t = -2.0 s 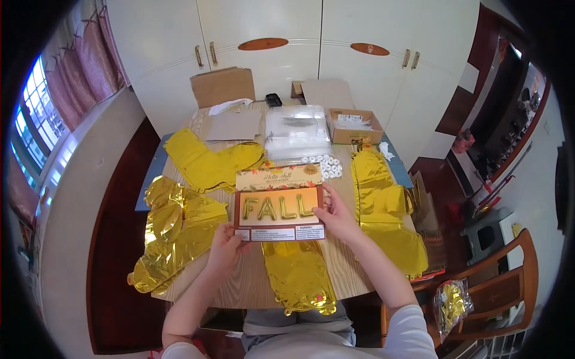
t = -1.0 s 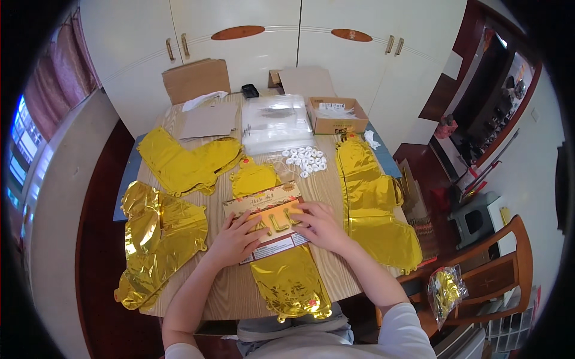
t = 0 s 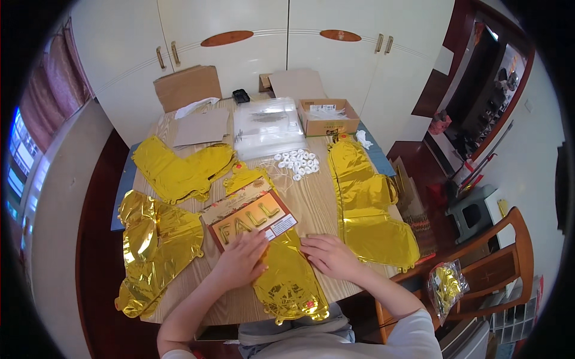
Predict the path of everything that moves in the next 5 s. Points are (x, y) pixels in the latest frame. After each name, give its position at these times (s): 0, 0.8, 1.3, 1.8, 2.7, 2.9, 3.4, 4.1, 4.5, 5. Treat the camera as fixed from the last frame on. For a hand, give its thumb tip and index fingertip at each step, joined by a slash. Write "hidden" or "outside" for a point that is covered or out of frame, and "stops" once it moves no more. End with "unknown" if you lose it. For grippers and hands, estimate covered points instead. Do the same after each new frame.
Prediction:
FALL printed card with gray back: (250, 218) (250, 218) (249, 218) (244, 209) (236, 194) (236, 193) (240, 205) (221, 236) (210, 270) (186, 276)
left hand: (266, 267)/(267, 240) (270, 279)/(275, 255) (289, 272)/(289, 244) (294, 242)/(287, 217) (286, 206)/(272, 185) (281, 205)/(272, 184) (255, 233)/(261, 215) (239, 280)/(233, 246) (242, 319)/(225, 286) (247, 268)/(239, 240)
right hand: (311, 259)/(303, 249) (306, 257)/(295, 243) (309, 264)/(294, 243) (310, 265)/(295, 245) (312, 267)/(303, 257) (314, 268)/(307, 260) (315, 266)/(307, 259) (309, 257)/(300, 249) (296, 247)/(284, 235) (286, 235)/(279, 216)

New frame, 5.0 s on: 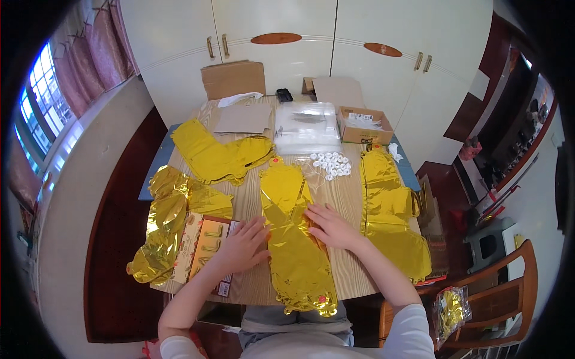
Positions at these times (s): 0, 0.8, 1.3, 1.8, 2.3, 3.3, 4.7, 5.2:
left hand: (268, 254)/(266, 226) (287, 262)/(295, 235) (287, 262)/(298, 238) (288, 261)/(298, 238) (286, 261)/(293, 233) (209, 281)/(182, 262) (271, 287)/(277, 262) (269, 293)/(276, 266)
right hand: (311, 230)/(307, 211) (310, 236)/(300, 221) (303, 200)/(298, 187) (298, 219)/(293, 199) (313, 257)/(304, 241) (316, 257)/(307, 251) stops

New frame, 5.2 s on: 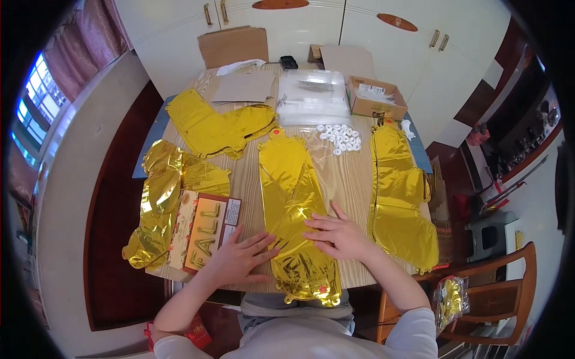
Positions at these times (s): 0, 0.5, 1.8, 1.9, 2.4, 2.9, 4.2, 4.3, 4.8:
FALL printed card with gray back: (204, 232) (204, 232) (204, 232) (204, 232) (204, 232) (204, 232) (261, 193) (279, 192) (285, 195)
left hand: (268, 278)/(276, 249) (272, 281)/(273, 245) (270, 189)/(262, 167) (270, 189)/(261, 167) (271, 189)/(259, 162) (263, 168)/(255, 151) (211, 204)/(218, 195) (245, 189)/(249, 183) (275, 210)/(275, 185)
right hand: (317, 243)/(307, 236) (318, 242)/(307, 236) (305, 246)/(297, 232) (287, 250)/(276, 234) (283, 266)/(267, 255) (282, 288)/(268, 270) (334, 212)/(338, 180) (322, 198)/(329, 169) (323, 203)/(320, 188)

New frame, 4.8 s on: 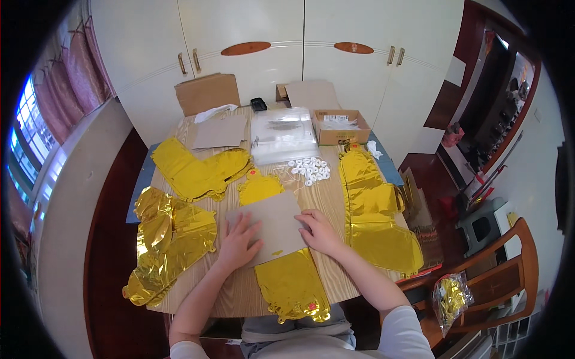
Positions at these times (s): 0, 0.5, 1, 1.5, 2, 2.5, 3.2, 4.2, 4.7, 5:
FALL printed card with gray back: (267, 228) (267, 229) (268, 229) (268, 228) (274, 230) (281, 257) (282, 266) stops
long folded gold foil balloons: (285, 262) (285, 262) (285, 262) (285, 262) (288, 264) (288, 293) (290, 303) (291, 304) (291, 303) (291, 298)
left hand: (260, 242)/(257, 220) (266, 247)/(268, 230) (266, 252)/(276, 241) (262, 252)/(277, 242) (262, 252)/(278, 242) (267, 285)/(282, 273) (267, 293)/(285, 282) (257, 317)/(267, 301) (262, 308)/(266, 300) (261, 297)/(259, 289)
right hand: (302, 231)/(297, 217) (295, 242)/(290, 230) (295, 242)/(291, 231) (299, 248)/(292, 230) (325, 306)/(307, 298) (318, 342)/(303, 335) (322, 310)/(313, 287) unknown

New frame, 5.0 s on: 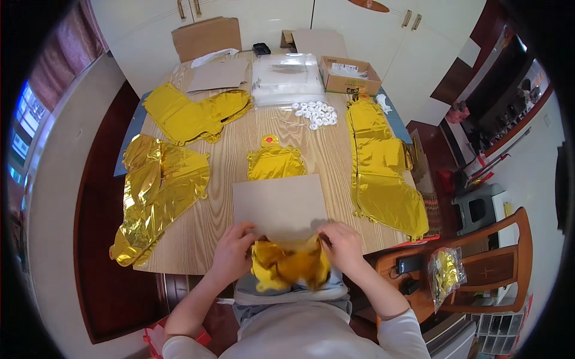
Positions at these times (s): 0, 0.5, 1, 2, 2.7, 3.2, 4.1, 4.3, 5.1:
FALL printed card with gray back: (280, 215) (279, 216) (280, 216) (279, 217) (281, 219) (280, 218) (281, 218) (281, 219) (294, 195)
long folded gold foil balloons: (288, 254) (282, 218) (282, 217) (281, 208) (282, 204) (281, 202) (280, 201) (281, 200) (276, 152)
left hand: (255, 252)/(253, 243) (258, 236)/(250, 235) (271, 245)/(262, 229) (305, 287)/(302, 248) (303, 288)/(302, 248) (304, 288)/(302, 249) (303, 288)/(302, 248) (304, 288)/(302, 248) (301, 291)/(292, 250)
right hand: (316, 239)/(320, 229) (309, 232)/(318, 225) (311, 232)/(317, 222) (308, 212)/(315, 186) (303, 187)/(291, 172) (288, 227)/(288, 195) (310, 181)/(314, 175) (309, 181)/(310, 176) (357, 228)/(348, 223)

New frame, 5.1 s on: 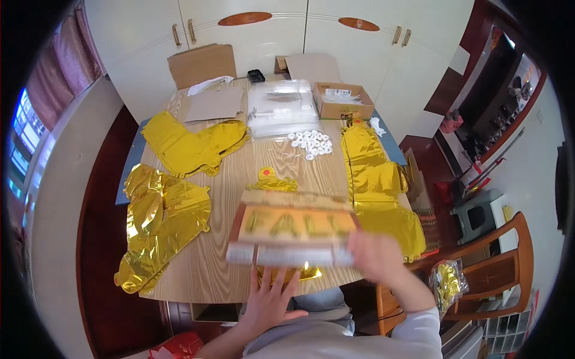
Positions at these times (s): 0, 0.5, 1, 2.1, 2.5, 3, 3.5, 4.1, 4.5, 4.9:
FALL printed card with gray back: (293, 229) (289, 272) (290, 270) (290, 263) (290, 264) (290, 265) (289, 265) (289, 264) (289, 267) (289, 274)
long folded gold foil balloons: (274, 185) (276, 215) (274, 213) (273, 206) (273, 207) (274, 209) (274, 205) (281, 252) stops
left hand: (304, 314)/(294, 278) (287, 301)/(283, 275) (310, 291)/(307, 261) (315, 284)/(307, 254) (314, 285)/(307, 254) (314, 285)/(307, 255) (313, 286)/(307, 256) (310, 287)/(300, 258) (308, 288)/(297, 259) (284, 296)/(286, 275)
right hand: (354, 256)/(345, 253) (331, 301)/(328, 298) (298, 218)/(293, 201) (296, 221)/(294, 205) (292, 219)/(295, 209) (292, 219)/(291, 213) (289, 213)/(289, 208) (307, 252)/(299, 247) (307, 260)/(300, 255) (306, 262)/(300, 257)

